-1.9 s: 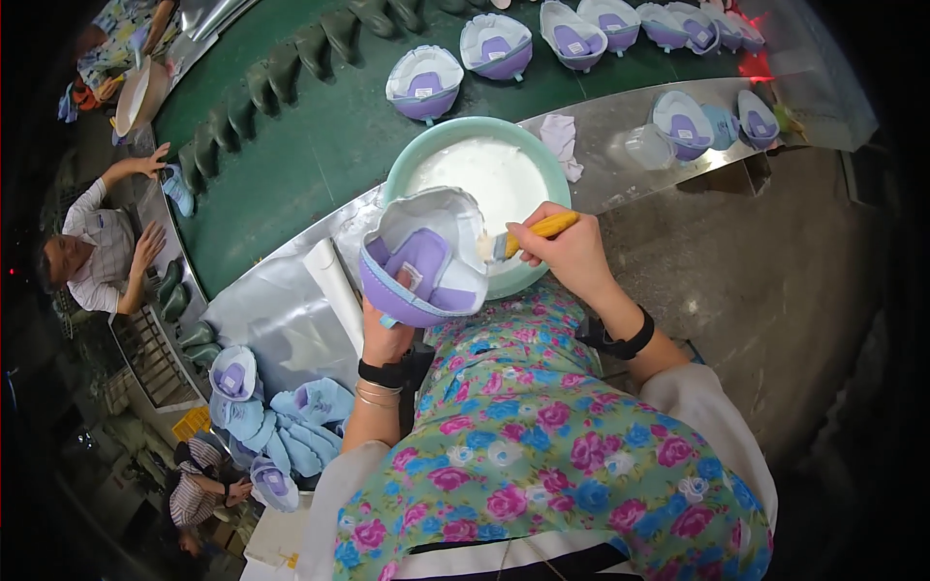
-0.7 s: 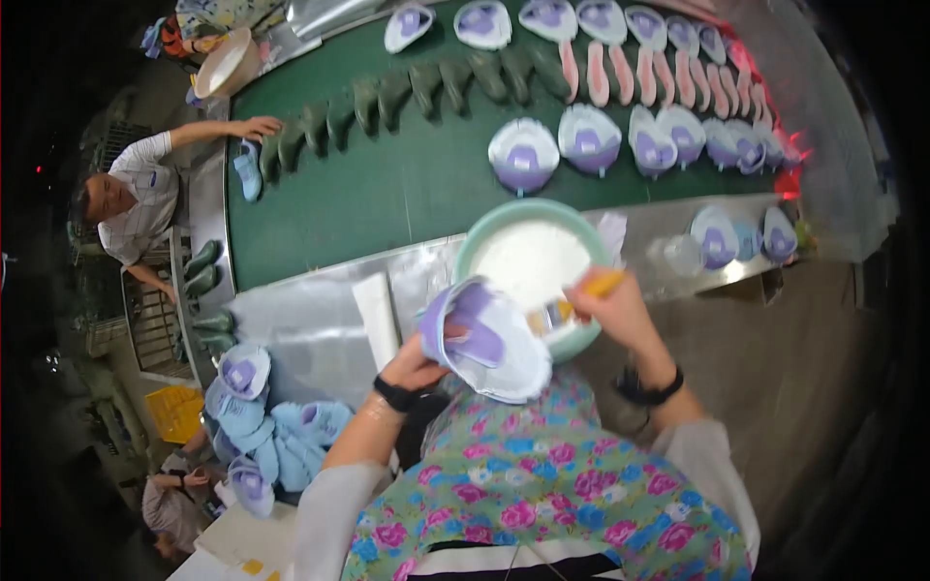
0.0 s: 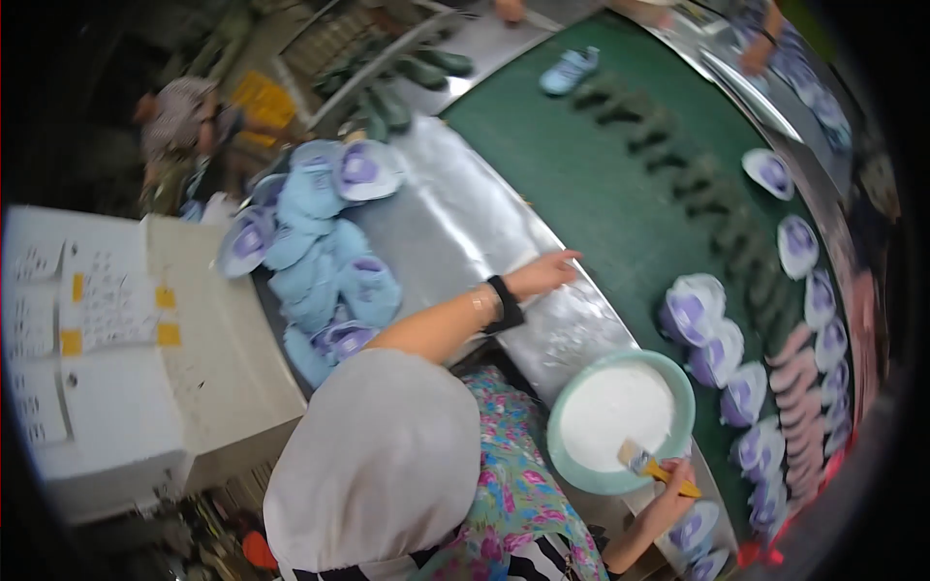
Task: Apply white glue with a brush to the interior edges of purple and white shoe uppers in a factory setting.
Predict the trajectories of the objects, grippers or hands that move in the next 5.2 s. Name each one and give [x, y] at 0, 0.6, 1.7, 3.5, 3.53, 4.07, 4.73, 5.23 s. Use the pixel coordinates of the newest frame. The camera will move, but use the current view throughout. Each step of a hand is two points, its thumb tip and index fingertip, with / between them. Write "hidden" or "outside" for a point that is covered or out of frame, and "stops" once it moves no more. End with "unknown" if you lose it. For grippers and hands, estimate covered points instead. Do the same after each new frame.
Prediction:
yellow-handled glue brush: [657, 469] [578, 361] [628, 459] [626, 449] [640, 443] [638, 505] [645, 418] [572, 349]
purple and white shoe upper: [366, 170] [395, 183] [501, 457] [547, 448] [550, 445] [651, 259] [694, 290] [694, 290]
purple and white shoe upper: [369, 288] [369, 288] [369, 288] [369, 288] [369, 288] [363, 294] [356, 302] [410, 284]
left hand: [567, 276]/[571, 256] [386, 207]/[377, 200] [458, 431]/[483, 424] [570, 431]/[589, 424] [566, 428]/[579, 428] [636, 268]/[643, 247] [361, 283]/[346, 268] [402, 286]/[403, 278]
right hand: [682, 461]/[665, 467] [554, 340]/[552, 343] [629, 454]/[628, 454] [616, 464]/[623, 458] [629, 455]/[633, 451] [649, 499]/[643, 506] [657, 386]/[637, 400] [552, 333]/[548, 346]

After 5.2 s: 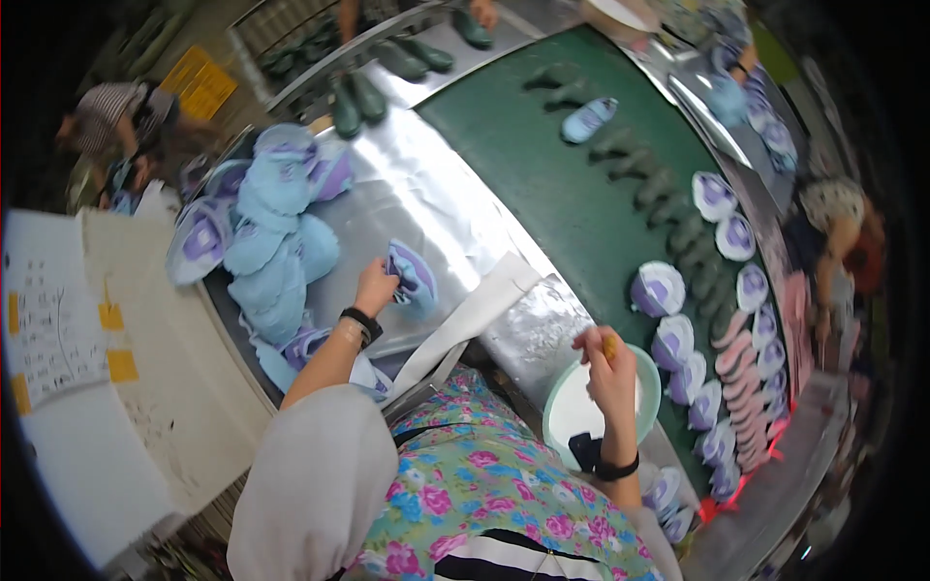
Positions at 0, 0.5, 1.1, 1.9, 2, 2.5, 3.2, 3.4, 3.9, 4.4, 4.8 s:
yellow-handled glue brush: [607, 347] [618, 425] [614, 434] [633, 454] [631, 459] [661, 455] [640, 457] [640, 465] [657, 463] [636, 404] [616, 409]
purple and white shoe upper: [410, 277] [575, 392] [524, 417] [596, 410] [598, 403] [597, 373] [577, 378] [612, 270] [664, 291] stops
left hand: [395, 280]/[394, 271] [536, 396]/[565, 335] [501, 406]/[519, 379] [583, 405]/[595, 376] [586, 400]/[598, 369] [582, 363]/[589, 349] [592, 348]/[597, 348] [611, 268]/[613, 261] [579, 306]/[578, 294] [263, 291]/[230, 292] [353, 298]/[345, 315]
right hand: [591, 333]/[582, 344] [573, 386]/[577, 378] [613, 429]/[613, 430] [633, 451]/[631, 451] [634, 452]/[629, 456] [661, 450]/[658, 452] [645, 447]/[640, 454] [646, 460]/[642, 463] [681, 442]/[664, 441] [650, 374]/[628, 388] [627, 376]/[607, 392]

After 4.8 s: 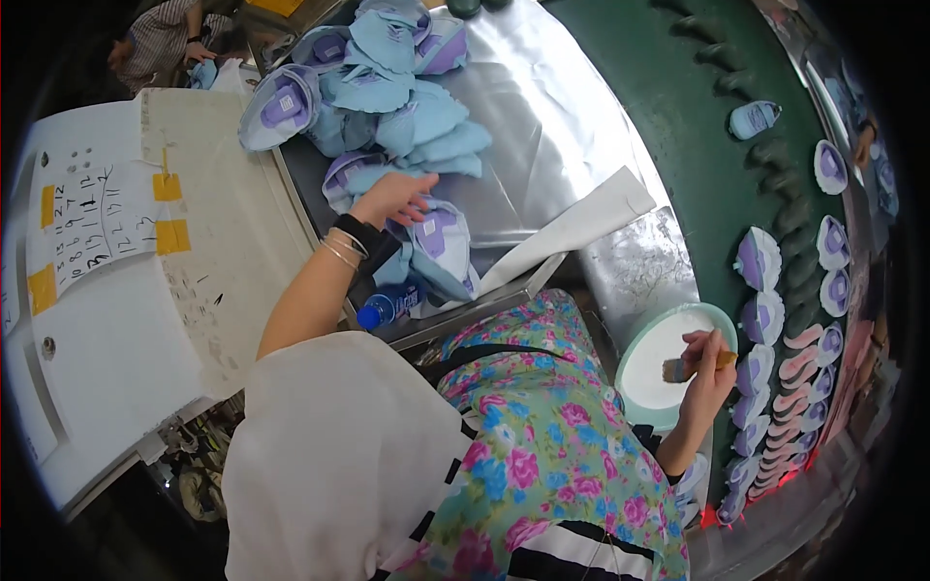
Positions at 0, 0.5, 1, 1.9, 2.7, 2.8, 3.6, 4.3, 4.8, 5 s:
yellow-handled glue brush: [697, 365] [688, 392] [682, 401] [704, 379] [690, 412] [679, 400] [711, 417] [696, 454] [715, 457] [732, 414]
purple and white shoe upper: hidden [361, 236] [488, 233] [629, 253] [566, 325] [562, 315] [632, 339] [678, 319] [628, 348] [635, 357]
left hand: [438, 177]/[426, 196] [410, 241]/[386, 253] [469, 218]/[478, 208] [676, 219]/[702, 221] [598, 345]/[613, 334] [582, 333]/[600, 324] [657, 351]/[664, 346] [698, 364]/[709, 340] [676, 371]/[677, 368] [671, 367]/[672, 373]
right hand: [719, 331]/[693, 343] [710, 360]/[687, 371] [702, 369]/[679, 380] [671, 370]/[679, 362] [702, 404]/[692, 401] [688, 393]/[678, 395] [707, 419]/[715, 413] [702, 452]/[695, 449] [706, 463]/[718, 458] [732, 413]/[730, 412]

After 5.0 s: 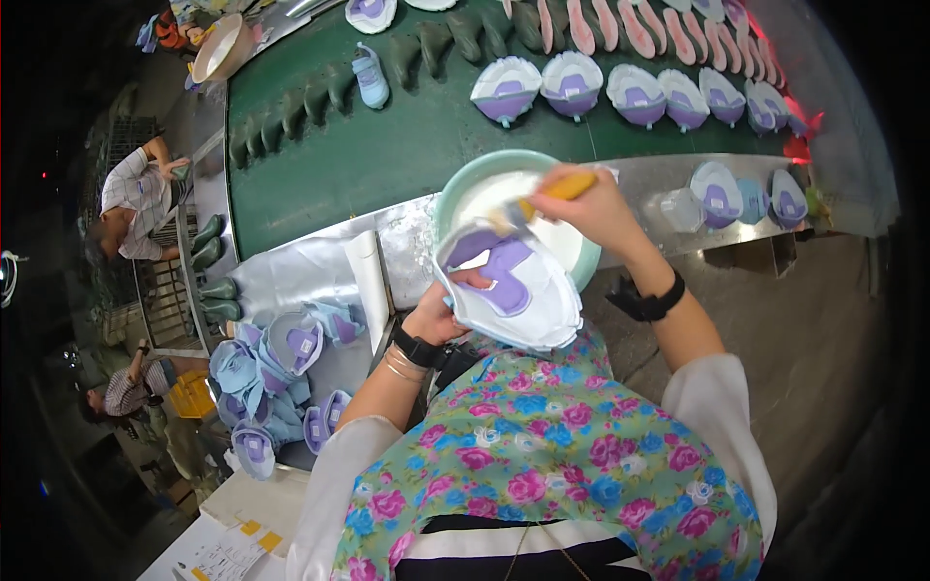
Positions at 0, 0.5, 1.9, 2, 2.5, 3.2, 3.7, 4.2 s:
yellow-handled glue brush: [541, 200] [589, 256] [400, 335] [449, 286] [548, 246] [556, 246] [548, 245] [418, 242]
purple and white shoe upper: [507, 288] [404, 133] [467, 126] stops
purple and white shoe upper: [337, 321] [337, 321] [351, 292] [398, 309] [438, 317] [470, 272] [450, 249] [450, 312]
left hand: [473, 277]/[489, 272] [428, 162]/[416, 147] [354, 317]/[324, 288] [382, 327]/[375, 305] [411, 332]/[418, 316] [441, 276]/[442, 248] [426, 267]/[418, 237] [423, 287]/[438, 297]
right hand: [535, 203]/[539, 203] [589, 246]/[590, 250] [381, 354]/[376, 333] [418, 296]/[418, 283] [547, 247]/[550, 240] [545, 243]/[552, 246] [539, 241]/[547, 248] [416, 256]/[415, 248]

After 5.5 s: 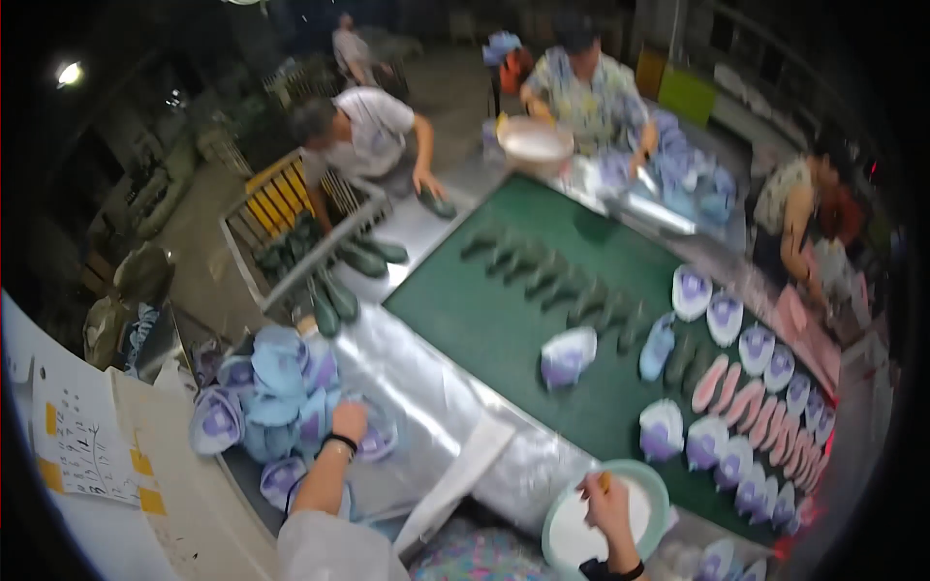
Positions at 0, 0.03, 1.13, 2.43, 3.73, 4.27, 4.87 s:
yellow-handled glue brush: [600, 485] [601, 485] [607, 525] [640, 551] [634, 550] [636, 567] [620, 559]
purple and white shoe upper: [369, 428] [385, 427] [572, 505] [564, 462] [353, 225] [543, 326] outside
left hand: [358, 413]/[359, 413] [366, 412]/[368, 412] [530, 517]/[565, 448] [532, 450]/[549, 437] [384, 287]/[389, 268] [522, 318]/[531, 288] outside/[568, 562]
right hand: [589, 476]/[582, 490] [586, 478]/[580, 488] [556, 539]/[571, 510] [646, 540]/[636, 539] [635, 547]/[635, 545] [637, 558]/[633, 554] [629, 550]/[625, 544]

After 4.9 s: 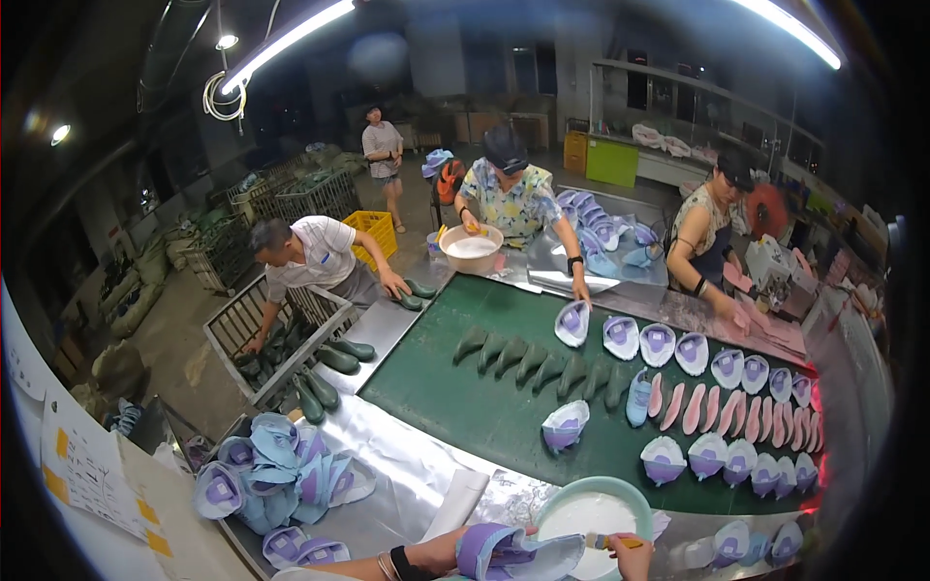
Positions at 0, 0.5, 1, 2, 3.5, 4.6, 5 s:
yellow-handled glue brush: [607, 542] [606, 539] [603, 552] [618, 538] [609, 555] [645, 545] [634, 557]
purple and white shoe upper: [516, 555] [516, 553] [516, 545] [521, 544] [559, 515] [535, 479] [549, 432]
left hand: [520, 547]/[541, 531] [500, 563]/[516, 538] [489, 546]/[500, 531] [486, 541]/[495, 538] [538, 515]/[543, 498] [507, 480]/[517, 482] [538, 466]/[529, 455]
right hand: [610, 529]/[607, 530] [603, 538]/[604, 536] [603, 552]/[607, 548] [613, 538]/[615, 536] [610, 548]/[606, 557] [648, 536]/[644, 546] [644, 546]/[638, 555]

